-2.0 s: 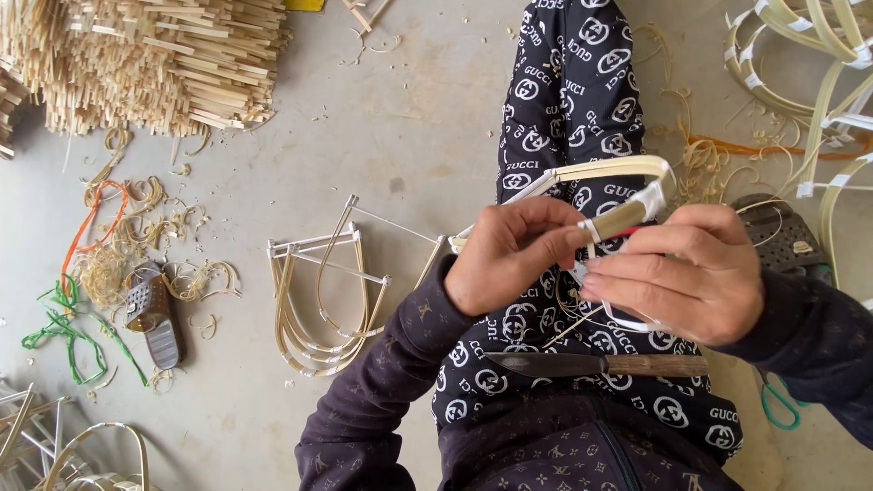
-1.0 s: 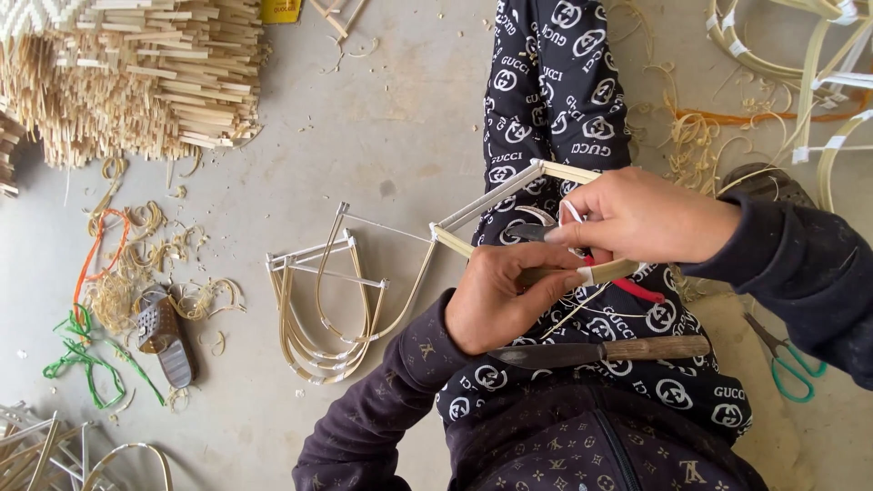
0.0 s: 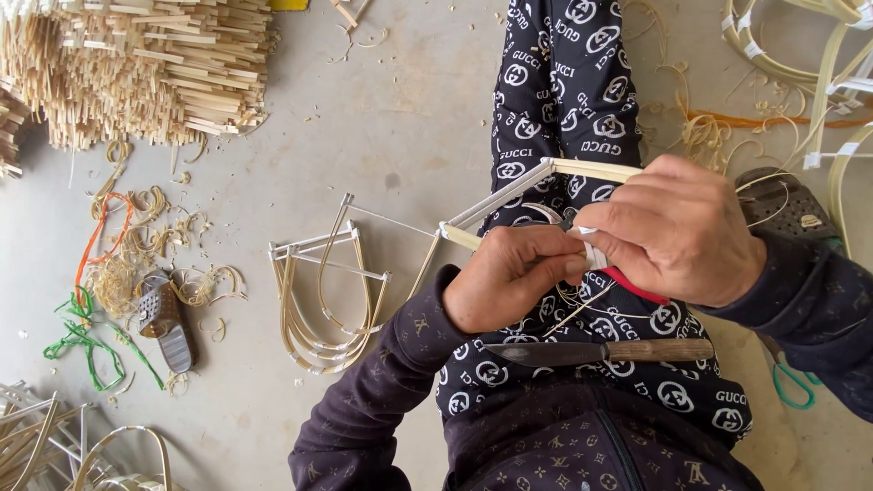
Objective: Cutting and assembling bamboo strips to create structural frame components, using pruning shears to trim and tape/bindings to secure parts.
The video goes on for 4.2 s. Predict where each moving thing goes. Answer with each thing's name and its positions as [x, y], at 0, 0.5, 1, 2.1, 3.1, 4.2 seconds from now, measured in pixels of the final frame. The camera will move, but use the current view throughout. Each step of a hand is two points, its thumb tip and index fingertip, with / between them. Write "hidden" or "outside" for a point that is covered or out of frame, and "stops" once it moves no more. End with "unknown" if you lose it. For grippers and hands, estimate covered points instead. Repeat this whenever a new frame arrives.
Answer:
U-shaped bamboo frame with white crossbar: [552, 211] [561, 208] [556, 172] [491, 178] [610, 153] [624, 145]
white binding strip: [592, 248] [592, 237] [595, 283] [574, 181] [570, 185] [574, 189]
left hand: [577, 261]/[592, 255] [579, 282]/[583, 256] [575, 293]/[579, 285] [578, 191]/[586, 172] [555, 197]/[567, 173] [559, 195]/[572, 175]
right hand: [583, 235]/[589, 224] [588, 224]/[595, 218] [683, 171]/[666, 163] [593, 169]/[585, 177] [602, 187]/[611, 163] [595, 196]/[598, 183]

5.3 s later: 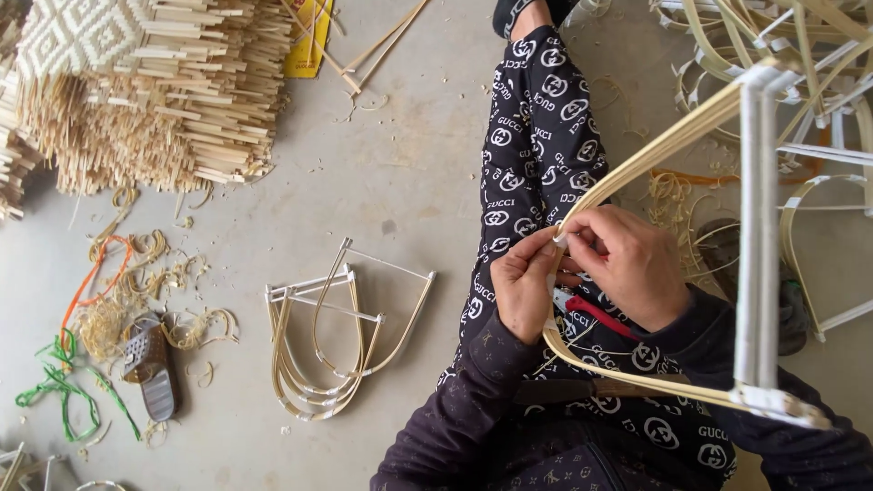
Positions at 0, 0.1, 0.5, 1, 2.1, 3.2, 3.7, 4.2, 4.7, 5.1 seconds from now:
U-shaped bamboo frame with white crossbar: [668, 259] [674, 259] [685, 260] [683, 260] [674, 246] [661, 228] [670, 246] [692, 283] [687, 313] [685, 327]
white binding strip: [561, 240] [561, 239] [563, 239] [563, 240] [550, 237] [536, 235] [550, 249] [550, 248] [559, 262] [556, 287]
left hand: [549, 243]/[565, 227] [551, 244]/[565, 228] [554, 242]/[565, 226] [555, 244]/[568, 230] [545, 239]/[555, 224] [532, 237]/[538, 223] [541, 242]/[549, 228] [541, 246]/[552, 232] [549, 258]/[562, 246] [538, 265]/[546, 232]
right hand: [570, 236]/[572, 225] [570, 236]/[572, 224] [571, 236]/[576, 226] [570, 239]/[574, 230] [559, 255]/[563, 228] [542, 248]/[547, 198] [562, 276]/[565, 230] [550, 272]/[552, 261] [558, 284]/[561, 295] [560, 313]/[560, 329]

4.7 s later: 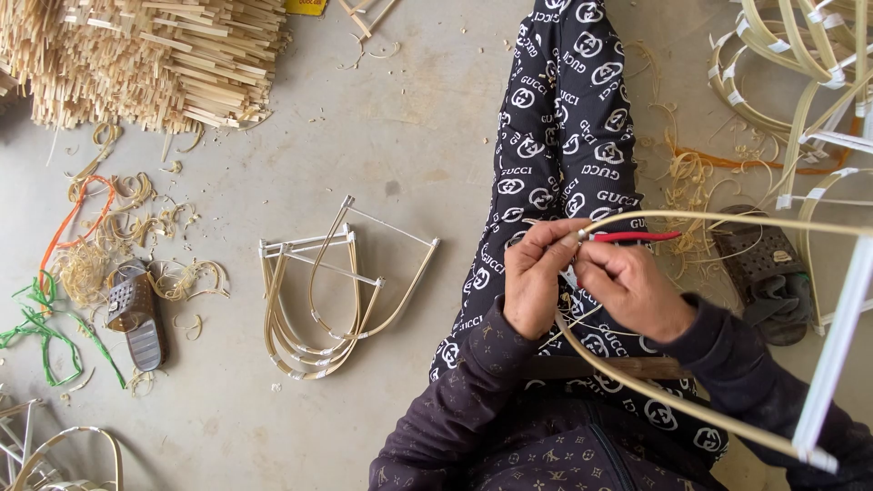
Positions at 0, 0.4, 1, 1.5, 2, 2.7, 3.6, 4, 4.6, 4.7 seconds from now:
U-shaped bamboo frame with white crossbar: [716, 307] [719, 325] [510, 193] [521, 185] [458, 133] [434, 132] [505, 237] [527, 203] [644, 249] [653, 268]
white binding strip: [580, 243] [576, 270] [530, 253] hidden hidden hidden [575, 260] [564, 269] hidden hidden
green-handled scissors: hidden [772, 378] [772, 378] [772, 378] [772, 378] [762, 388] [652, 294] [736, 344] [762, 386] [762, 386]
left hand: [570, 239]/[586, 226] [565, 248]/[576, 212] [538, 260]/[528, 190] [494, 254]/[503, 236] [447, 229]/[434, 201] [487, 255]/[491, 249] [559, 309]/[567, 298] [547, 312]/[560, 301] [580, 359]/[599, 350] [580, 375]/[598, 365]
right hand: [577, 266]/[579, 277] [578, 298]/[576, 314] [555, 291]/[560, 264] [528, 315]/[541, 304] [593, 325]/[593, 328] [754, 394]/[777, 385] [630, 318]/[653, 280] [702, 350]/[730, 338] [711, 251]/[715, 205] [702, 234]/[695, 195]

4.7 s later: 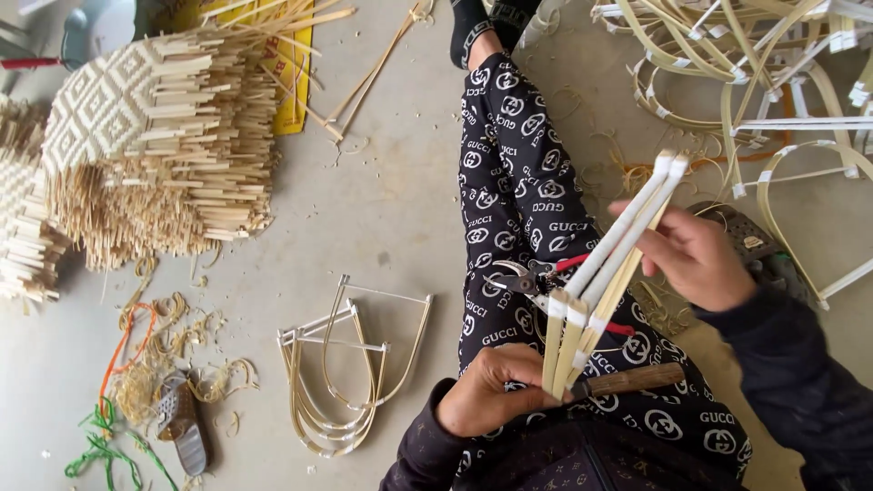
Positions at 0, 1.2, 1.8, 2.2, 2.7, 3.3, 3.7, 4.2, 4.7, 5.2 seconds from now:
U-shaped bamboo frame with white crossbar: [600, 286] [473, 426] [510, 428] [514, 431] [524, 425] [524, 425] [516, 414] [485, 385] [524, 362] [463, 375]
red-handled pruning shears: [548, 286] [549, 281] [628, 294] [606, 309] [595, 314] [572, 341] [568, 326] [579, 285] [571, 247] [527, 272]
left hand: [554, 404]/[566, 392] [483, 337]/[500, 317] [505, 338]/[522, 324] [511, 344]/[528, 328] [517, 343]/[534, 323] [511, 338]/[527, 322] [513, 329]/[529, 312] [434, 302]/[441, 277] [460, 443]/[497, 396] [479, 321]/[493, 320]
right hand: [642, 242]/[627, 208] [570, 305]/[556, 251] [620, 303]/[621, 267] [617, 336]/[589, 273] [619, 324]/[595, 264] [605, 378]/[558, 289] [584, 346]/[556, 291] [579, 310]/[578, 283] [550, 292]/[537, 266] [528, 327]/[535, 246]

